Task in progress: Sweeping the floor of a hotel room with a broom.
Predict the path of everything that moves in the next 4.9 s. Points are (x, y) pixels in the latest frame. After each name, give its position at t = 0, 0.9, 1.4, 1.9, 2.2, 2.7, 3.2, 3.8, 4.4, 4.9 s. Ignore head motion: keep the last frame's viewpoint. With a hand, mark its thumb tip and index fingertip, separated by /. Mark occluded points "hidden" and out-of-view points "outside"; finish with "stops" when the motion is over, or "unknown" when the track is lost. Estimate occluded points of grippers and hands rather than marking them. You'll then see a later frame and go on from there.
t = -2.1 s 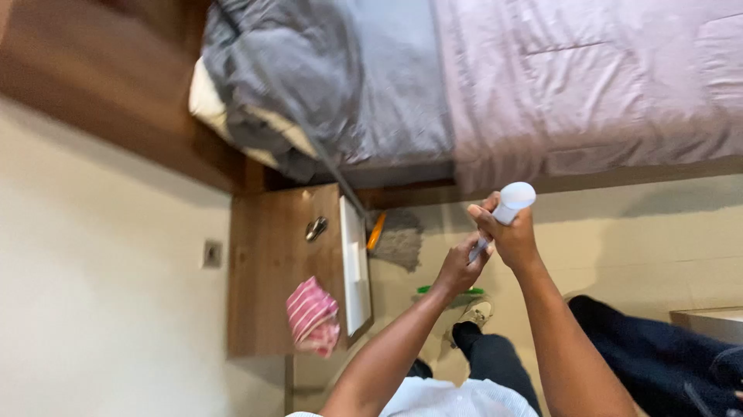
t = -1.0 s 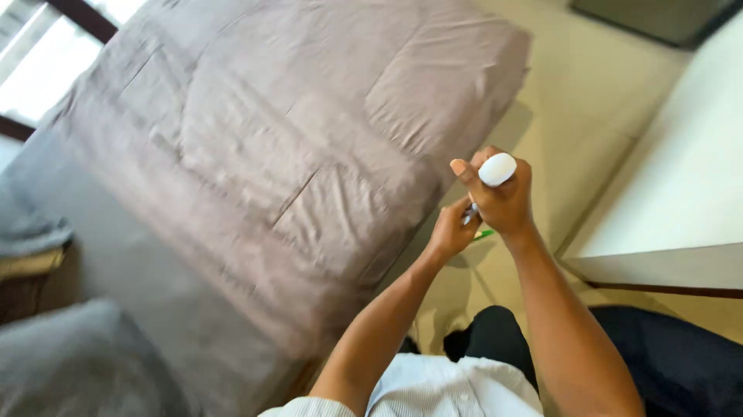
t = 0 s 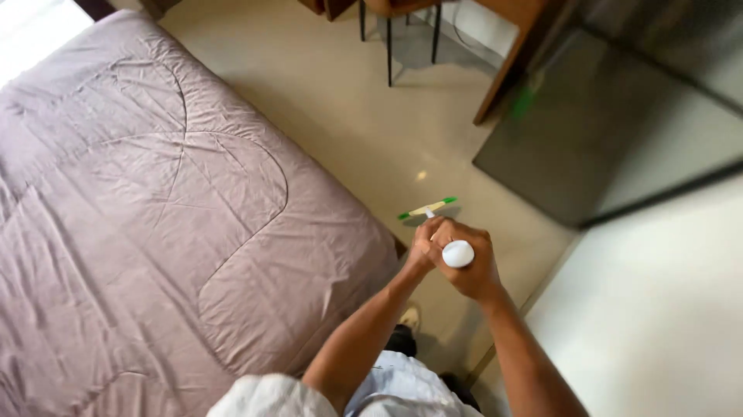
green-bristled broom with white handle: (433, 220) (355, 32) outside outside outside outside outside outside outside outside
left hand: (453, 235)/(445, 220) (382, 48)/(374, 50) outside outside outside outside outside outside outside outside
right hand: (429, 246)/(446, 251) (367, 11)/(376, 7) outside outside outside outside outside outside outside outside

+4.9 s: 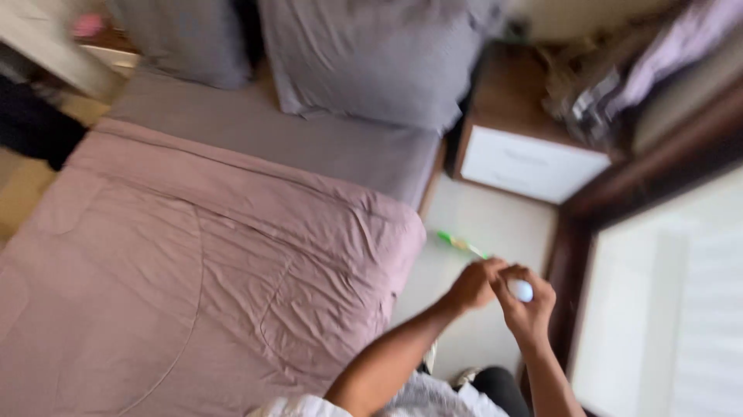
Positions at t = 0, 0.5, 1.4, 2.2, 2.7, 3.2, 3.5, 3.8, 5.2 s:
green-bristled broom with white handle: (484, 257) (479, 187) (510, 162) (497, 177) (488, 181) (500, 210) (509, 212) (508, 230) (502, 195)
left hand: (509, 282)/(513, 271) (502, 193)/(500, 180) (529, 187)/(531, 178) (519, 185)/(522, 175) (515, 194)/(519, 181) (523, 218)/(524, 205) (540, 227)/(542, 212) (542, 229)/(543, 217) (522, 209)/(527, 197)
right hand: (493, 275)/(505, 275) (488, 173)/(495, 172) (534, 175)/(537, 178) (527, 154)/(530, 157) (516, 160)/(515, 161) (525, 186)/(522, 185) (550, 206)/(553, 209) (561, 199)/(556, 202) (531, 190)/(529, 189)

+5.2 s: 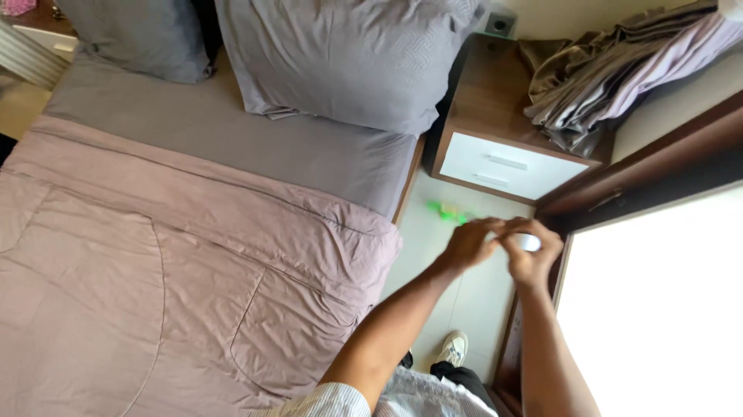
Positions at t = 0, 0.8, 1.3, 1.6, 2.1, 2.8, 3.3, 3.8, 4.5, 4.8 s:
green-bristled broom with white handle: (478, 227) (458, 234) (493, 222) (532, 267) (544, 262) (537, 267) (479, 226) (468, 204) (485, 250) (542, 259)
left hand: (499, 238)/(504, 225) (472, 245)/(478, 232) (513, 251)/(519, 241) (561, 283)/(563, 273) (569, 279)/(570, 266) (561, 276)/(559, 259) (492, 248)/(499, 235) (477, 232)/(485, 217) (506, 263)/(511, 252) (573, 280)/(576, 261)
right hand: (509, 229)/(507, 227) (470, 248)/(468, 247) (512, 254)/(510, 256) (583, 268)/(574, 266) (585, 272)/(580, 270) (591, 262)/(586, 261) (502, 248)/(503, 248) (480, 234)/(483, 237) (514, 255)/(512, 255) (617, 258)/(612, 260)

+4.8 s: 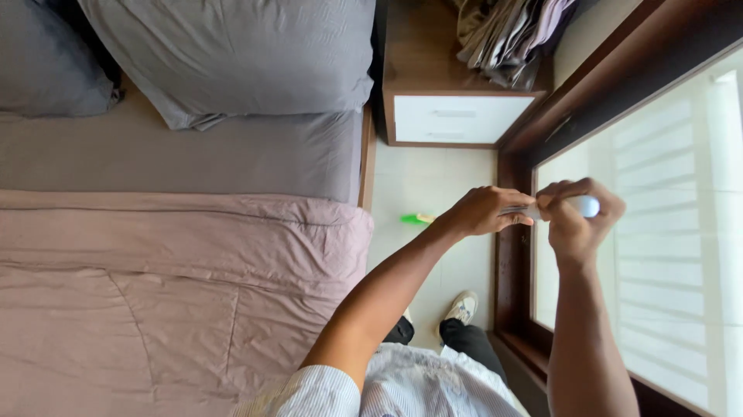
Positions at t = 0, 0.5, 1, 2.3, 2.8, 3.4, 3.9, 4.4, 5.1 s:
green-bristled broom with white handle: (493, 212) (522, 212) (496, 217) (444, 274) (486, 278) (463, 232) (500, 196) (526, 155) (563, 148)
left hand: (529, 223)/(530, 204) (545, 219)/(547, 208) (512, 223)/(514, 210) (466, 286)/(469, 270) (516, 297)/(520, 274) (488, 249)/(491, 229) (514, 215)/(520, 198) (540, 173)/(545, 159) (559, 176)/(569, 170)
right hand: (559, 197)/(555, 200) (561, 214)/(558, 212) (527, 224)/(524, 224) (462, 275)/(461, 276) (527, 303)/(525, 304) (492, 247)/(493, 249) (529, 203)/(531, 211) (559, 141)/(565, 146) (593, 128)/(597, 141)

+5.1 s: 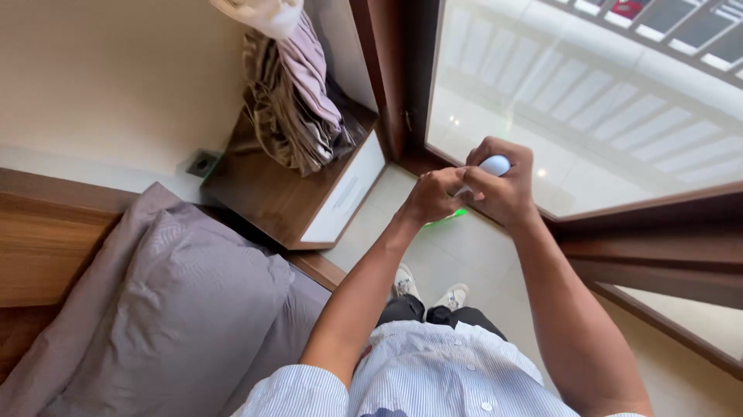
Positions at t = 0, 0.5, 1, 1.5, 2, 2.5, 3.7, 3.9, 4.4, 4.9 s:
green-bristled broom with white handle: (460, 190) (465, 184) (475, 211) (485, 222) (564, 285) (519, 285) (459, 343) (475, 366) (480, 374) (470, 359)
left hand: (478, 197)/(477, 186) (487, 190)/(478, 175) (475, 223)/(489, 217) (483, 247)/(493, 240) (565, 308)/(584, 296) (498, 294)/(517, 302) (440, 342)/(455, 350) (448, 355)/(464, 368) (457, 359)/(470, 373) (460, 336)/(467, 346)
right hand: (464, 172)/(477, 176) (492, 154)/(509, 162) (478, 183)/(488, 192) (510, 235)/(519, 242) (635, 299)/(636, 308) (534, 288)/(525, 302) (459, 358)/(449, 365) (460, 364)/(451, 372) (487, 399)/(476, 401) (507, 387)/(489, 386)

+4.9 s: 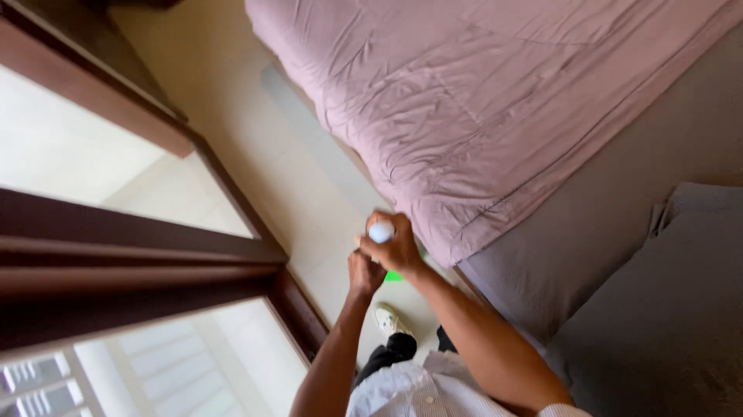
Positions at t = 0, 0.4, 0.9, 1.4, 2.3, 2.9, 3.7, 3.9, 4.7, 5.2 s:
green-bristled broom with white handle: (381, 249) (373, 242) (370, 234) (343, 232) (320, 261) (309, 258) (372, 253) (361, 235) (364, 233) (369, 255)
left hand: (383, 257)/(380, 247) (380, 247)/(377, 234) (375, 253)/(370, 245) (361, 250)/(356, 231) (345, 267)/(340, 252) (348, 260)/(341, 247) (387, 251)/(382, 240) (383, 251)/(380, 235) (380, 257)/(377, 239) (379, 256)/(380, 243)
right hand: (358, 237)/(373, 241) (355, 238)/(373, 240) (348, 267)/(358, 263) (351, 264)/(360, 263) (331, 265)/(344, 264) (339, 265)/(348, 264) (366, 243)/(382, 244) (369, 258)/(379, 258) (364, 270)/(371, 267) (366, 247)/(374, 246)

